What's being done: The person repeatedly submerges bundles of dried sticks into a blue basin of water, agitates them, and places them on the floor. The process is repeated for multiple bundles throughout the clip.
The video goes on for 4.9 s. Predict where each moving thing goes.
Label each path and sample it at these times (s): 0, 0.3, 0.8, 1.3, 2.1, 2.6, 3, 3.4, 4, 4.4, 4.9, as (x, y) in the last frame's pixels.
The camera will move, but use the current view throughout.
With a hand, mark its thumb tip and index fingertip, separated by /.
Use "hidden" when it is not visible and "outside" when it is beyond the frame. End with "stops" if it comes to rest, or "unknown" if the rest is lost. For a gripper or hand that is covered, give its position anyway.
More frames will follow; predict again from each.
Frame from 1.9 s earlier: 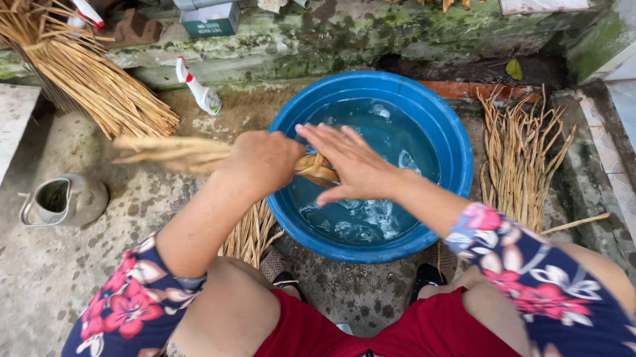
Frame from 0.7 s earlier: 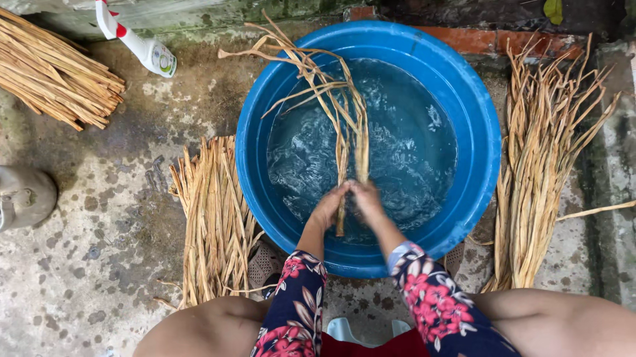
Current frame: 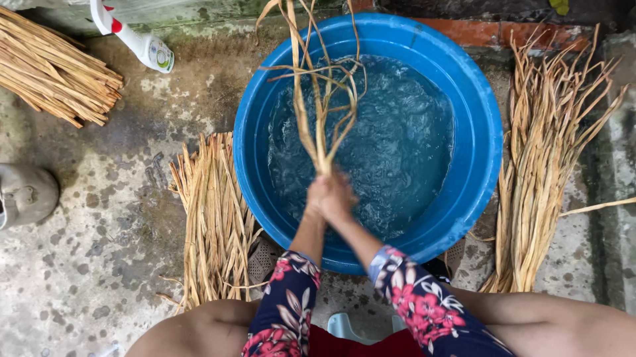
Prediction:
bundle of dried tan stalks: (320, 119) (342, 120) (337, 127) (333, 131) (316, 117) (369, 190) (338, 130) (368, 178) (321, 141) (345, 98) (321, 117)
left hand: (333, 166)/(350, 159) (361, 188)/(361, 175) (350, 187)/(350, 197) (357, 186)/(356, 200) (291, 158)/(286, 151) (338, 234)/(328, 235) (288, 173)/(290, 187) (309, 211)/(307, 217) (321, 221)/(314, 223) (323, 158)/(328, 166) (334, 196)/(325, 200)
right hand: (323, 172)/(331, 167) (374, 169)/(373, 170) (366, 184)/(368, 183) (342, 169)/(344, 168) (380, 132)/(352, 142) (403, 138)/(396, 142) (351, 140)/(335, 145) (403, 143)/(398, 145) (311, 153)/(307, 158) (402, 114)/(386, 109) (335, 202)/(335, 203)

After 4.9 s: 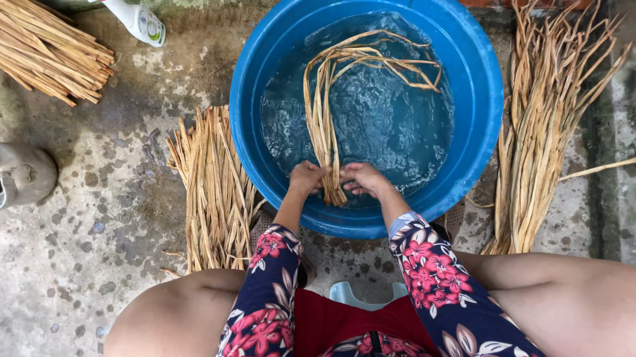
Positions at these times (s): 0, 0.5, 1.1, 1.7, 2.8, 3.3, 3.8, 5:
bundle of dried tan stalks: (318, 84) (324, 92) (319, 83) (323, 90) (370, 158) (201, 55) (296, 98) (317, 118)
left hand: (333, 165)/(324, 170) (330, 191)/(325, 191) (337, 164)/(333, 157) (363, 181)/(356, 181) (325, 201)/(316, 184) (139, 104)/(148, 115) (285, 148)/(277, 155) (313, 197)/(303, 199)
right hand: (334, 171)/(334, 172) (344, 180)/(345, 178) (361, 159)/(356, 154) (332, 144)/(332, 151) (384, 113)/(382, 114) (421, 100)/(400, 104) (327, 124)/(307, 140) (305, 137)/(303, 142)

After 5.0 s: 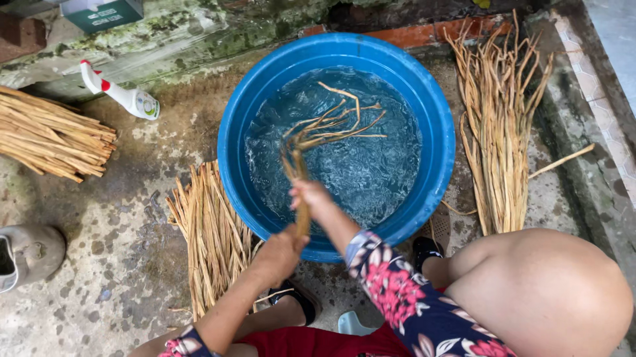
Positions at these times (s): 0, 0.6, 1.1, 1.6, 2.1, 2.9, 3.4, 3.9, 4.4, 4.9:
bundle of dried tan stalks: (297, 159) (308, 147) (306, 129) (312, 127) (312, 127) (302, 151) (324, 164) (279, 121) (290, 107) (307, 115)
left hand: (301, 229)/(294, 233) (280, 207)/(276, 210) (297, 196)/(285, 167) (314, 197)/(310, 191) (339, 204)/(334, 208) (288, 218)/(291, 221) (271, 217)/(275, 217) (280, 171)/(296, 180) (297, 182)/(274, 175) (294, 192)/(291, 193)
right hand: (290, 178)/(289, 182) (295, 171)/(291, 174) (366, 145)/(363, 147) (306, 186)/(318, 169) (309, 185)/(311, 175) (277, 188)/(278, 187) (396, 122)/(388, 129) (276, 193)/(270, 171) (307, 186)/(307, 177) (327, 208)/(326, 202)

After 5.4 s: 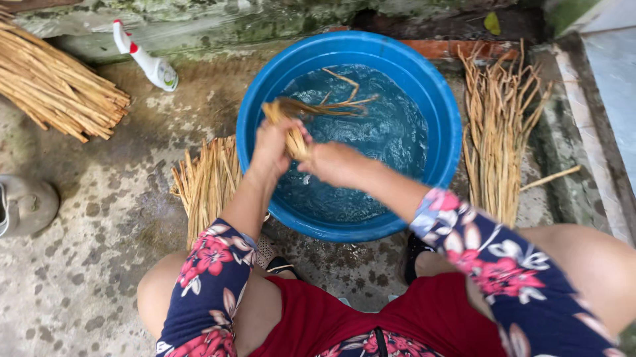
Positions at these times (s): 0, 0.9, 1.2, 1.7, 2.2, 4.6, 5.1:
bundle of dried tan stalks: (278, 114) (516, 117) (497, 169) hidden hidden hidden hidden
left hand: (294, 119)/(295, 118) (463, 26)/(455, 10) (434, 112)/(431, 82) (227, 134)/(218, 114) (145, 191)/(131, 179) unknown
right hand: (300, 170)/(311, 163) (533, 211)/(531, 212) (495, 240)/(507, 243) (488, 235)/(509, 239) unknown

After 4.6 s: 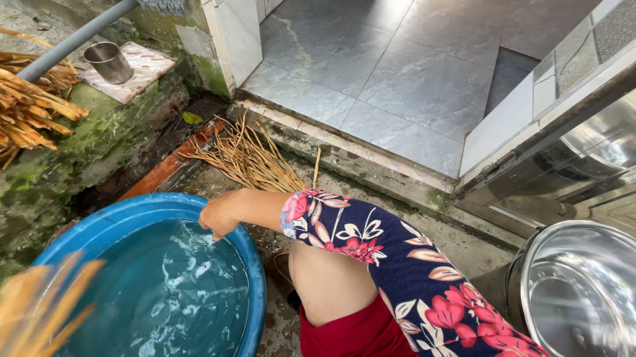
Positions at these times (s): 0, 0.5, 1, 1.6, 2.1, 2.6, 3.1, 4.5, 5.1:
right hand: (218, 241)/(206, 228) (224, 236)/(213, 222) (230, 231)/(227, 219) (188, 295)/(190, 275) (208, 300)/(206, 291) (207, 306)/(215, 304) (210, 301)/(217, 299) (206, 237)/(201, 242) (158, 306)/(162, 309)

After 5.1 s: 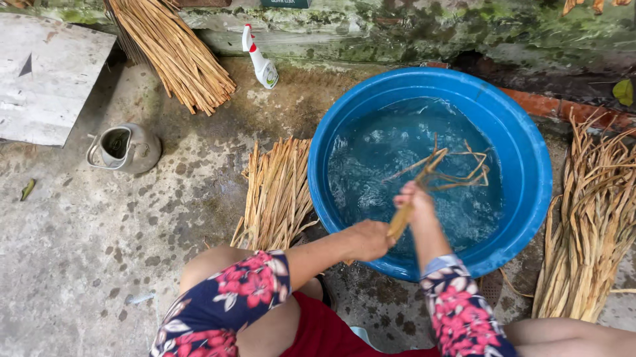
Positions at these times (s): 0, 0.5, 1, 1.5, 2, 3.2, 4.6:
bundle of dried tan stalks: (409, 196) (384, 143) (407, 220) (393, 162) (406, 182) (417, 176) (382, 173)
left hand: (390, 235)/(385, 234) (337, 181)/(338, 183) (351, 230)/(356, 226) (360, 218)/(357, 222) (345, 198)/(350, 196) (376, 227)/(367, 220) (369, 231)/(365, 235)
right hand: (406, 175)/(406, 179) (441, 170)/(422, 181) (458, 199)/(457, 196) (362, 183)/(357, 188) (492, 191)/(474, 194) (386, 206)/(390, 200) (358, 193)/(355, 195)

